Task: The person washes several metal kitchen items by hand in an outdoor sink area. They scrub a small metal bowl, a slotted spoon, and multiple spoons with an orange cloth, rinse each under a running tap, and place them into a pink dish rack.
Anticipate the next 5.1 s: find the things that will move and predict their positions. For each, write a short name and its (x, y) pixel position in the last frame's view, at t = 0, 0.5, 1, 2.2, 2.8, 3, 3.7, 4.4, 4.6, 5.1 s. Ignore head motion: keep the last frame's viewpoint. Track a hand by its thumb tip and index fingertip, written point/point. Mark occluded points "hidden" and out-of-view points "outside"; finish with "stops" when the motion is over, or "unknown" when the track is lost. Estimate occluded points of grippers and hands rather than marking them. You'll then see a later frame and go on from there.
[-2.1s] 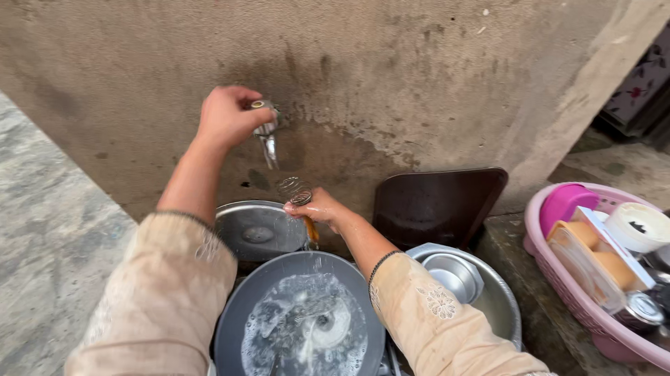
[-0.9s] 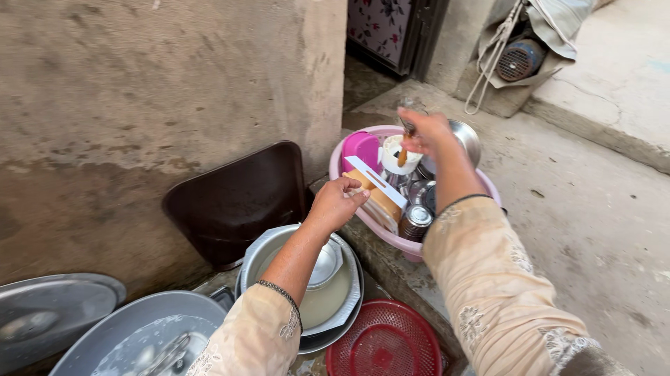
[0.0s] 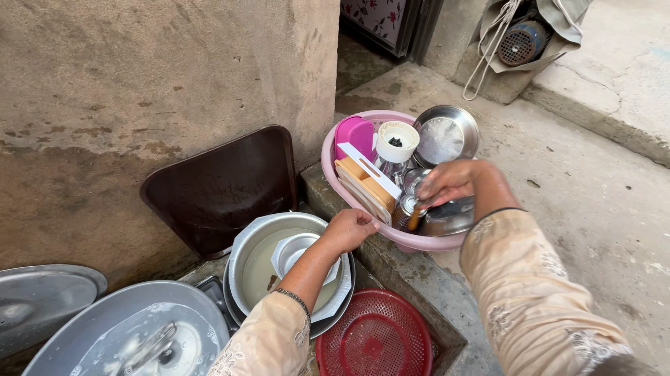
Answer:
spiral wire whisk with wooden handle: (420, 204) (404, 220) stops
left hand: (379, 227)/(370, 224) (384, 232)/(376, 229) (325, 227)/(327, 228) outside outside outside outside outside outside outside
right hand: (426, 194)/(422, 194) (421, 217)/(412, 213) (337, 139)/(329, 139) outside outside outside (80, 373)/outside outside outside outside

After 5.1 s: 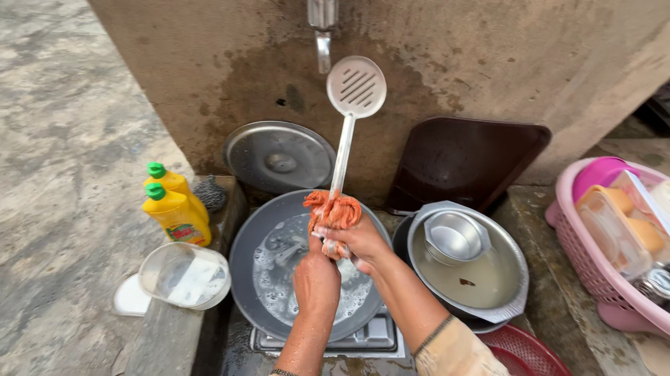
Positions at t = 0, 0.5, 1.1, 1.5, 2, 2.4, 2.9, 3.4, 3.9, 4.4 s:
orange scrubbing cloth: (333, 211) (355, 152) (340, 175) (333, 200) (364, 161) (329, 186) (287, 185) (299, 169) (316, 154) (301, 158)
slotted metal spoon with black handle: (341, 162) (360, 146) (349, 151) (341, 164) (352, 191) (330, 229) (330, 227) (345, 223) (309, 234) hidden
left hand: (326, 259)/(318, 241) (340, 241)/(330, 241) (338, 252)/(327, 247) (336, 253)/(327, 250) (345, 245)/(336, 244) (295, 180)/(295, 175) (266, 194)/(292, 181) (262, 177)/(289, 166) (256, 171)/(265, 172) (272, 175)/(297, 165)
right hand: (318, 230)/(318, 210) (335, 162)/(338, 151) (327, 183)/(332, 171) (317, 211)/(321, 199) (348, 160)/(345, 152) (319, 203)/(320, 187) (290, 199)/(302, 182) (289, 190)/(308, 163) (318, 140)/(321, 120) (292, 161)/(294, 151)

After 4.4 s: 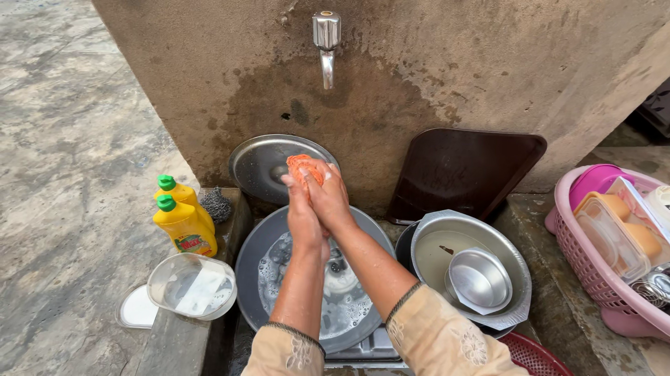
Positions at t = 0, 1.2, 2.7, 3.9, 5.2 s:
chrome tap knob: (326, 29) (326, 29) (312, 36) (323, 29) (323, 29)
orange scrubbing cloth: (307, 169) (201, 215) (190, 272) stops
slotted metal spoon with black handle: hidden (304, 259) (340, 184) (317, 167) (340, 224)
left hand: (282, 184)/(304, 175) (232, 239)/(236, 233) (321, 114)/(317, 120) (315, 137)/(317, 142) (322, 111)/(342, 124)
right hand: (301, 170)/(302, 162) (181, 213)/(191, 199) (307, 32)/(305, 26) (323, 136)/(325, 128) (327, 113)/(340, 118)

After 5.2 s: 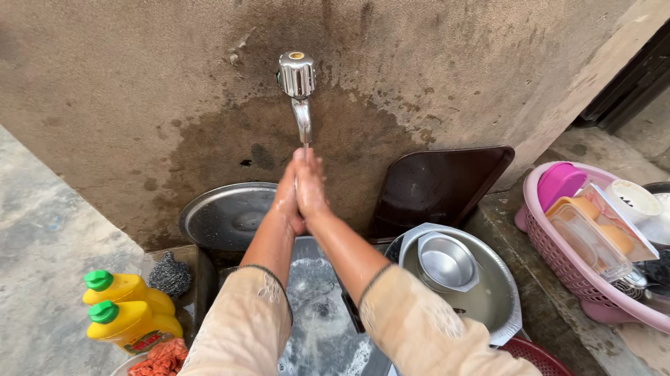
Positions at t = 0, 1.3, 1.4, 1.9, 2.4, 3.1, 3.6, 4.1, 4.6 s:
slotted metal spoon with black handle: (337, 280) (298, 228) (301, 228) (307, 234) (298, 223) (285, 223) (295, 204) (444, 166) (616, 142)
left hand: (296, 156)/(319, 164) (319, 221)/(323, 222) (319, 215)/(324, 217) (329, 220)/(331, 226) (310, 197)/(319, 197) (281, 173)/(291, 174) (270, 177)/(276, 176) (398, 162)/(391, 170) (544, 217)/(507, 184)
right hand: (302, 158)/(313, 156) (283, 172)/(279, 169) (291, 177)/(290, 175) (303, 184)/(288, 184) (320, 87)/(308, 37) (316, 166)/(324, 152) (333, 230)/(331, 221) (458, 171)/(446, 159) (597, 169)/(591, 152)

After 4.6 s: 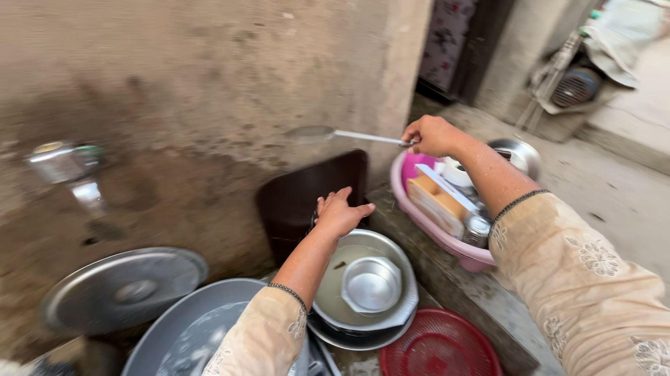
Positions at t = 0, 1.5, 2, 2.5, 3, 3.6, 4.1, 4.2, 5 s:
slotted metal spoon with black handle: (377, 139) (527, 210) (525, 201) hidden hidden hidden hidden hidden hidden
bunch of metal spoons: (222, 343) (222, 343) (222, 343) (222, 343) (198, 355) (209, 364) outside outside (240, 369)
left hand: (374, 208)/(348, 186) (452, 210)/(448, 202) (342, 204)/(340, 198) (192, 318)/(189, 312) (194, 364)/(183, 358) outside/(194, 372) outside outside outside
right hand: (414, 153)/(406, 141) (502, 183)/(503, 184) (343, 152)/(343, 148) (216, 285)/(211, 276) (219, 362)/(212, 345) outside/(220, 344) outside/(235, 371) outside/(238, 374) (249, 355)/(245, 356)

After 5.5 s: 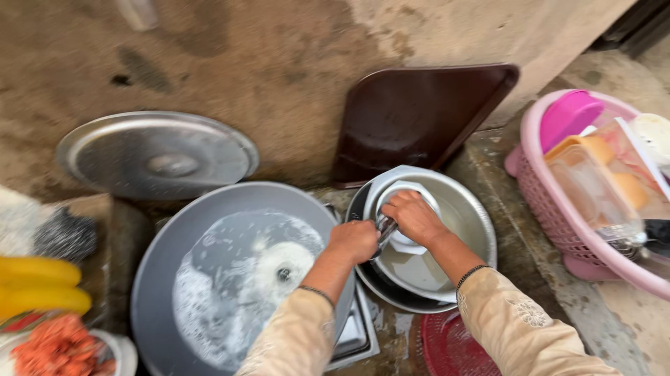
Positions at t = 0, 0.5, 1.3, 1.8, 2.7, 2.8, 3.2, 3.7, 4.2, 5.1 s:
bunch of metal spoons: (383, 231) (399, 226) (396, 232) (396, 232) (396, 232) (396, 232) (396, 232) (396, 232) hidden hidden
small round lid with black knob: (284, 274) (284, 274) (284, 274) (284, 274) (284, 274) (283, 291) (315, 291) (330, 292) (380, 226) (398, 250)
single metal spoon: hidden hidden hidden hidden hidden hidden (297, 316) (303, 319) (334, 232) (373, 261)
left hand: (378, 235)/(371, 237) (392, 219)/(382, 218) (323, 231)/(320, 226) (254, 268)/(243, 258) (249, 312)/(245, 306) (256, 318)/(251, 310) (281, 319)/(280, 313) (294, 316)/(294, 326) (329, 257)/(331, 248) (375, 264)/(367, 250)
right hand: (396, 218)/(387, 217) (423, 228)/(401, 206) (400, 224)/(398, 208) (335, 202)/(333, 200) (283, 310)/(276, 309) (287, 309)/(281, 310) (317, 289)/(315, 290) (327, 301)/(324, 297) (371, 223)/(373, 220) (396, 237)/(394, 238)

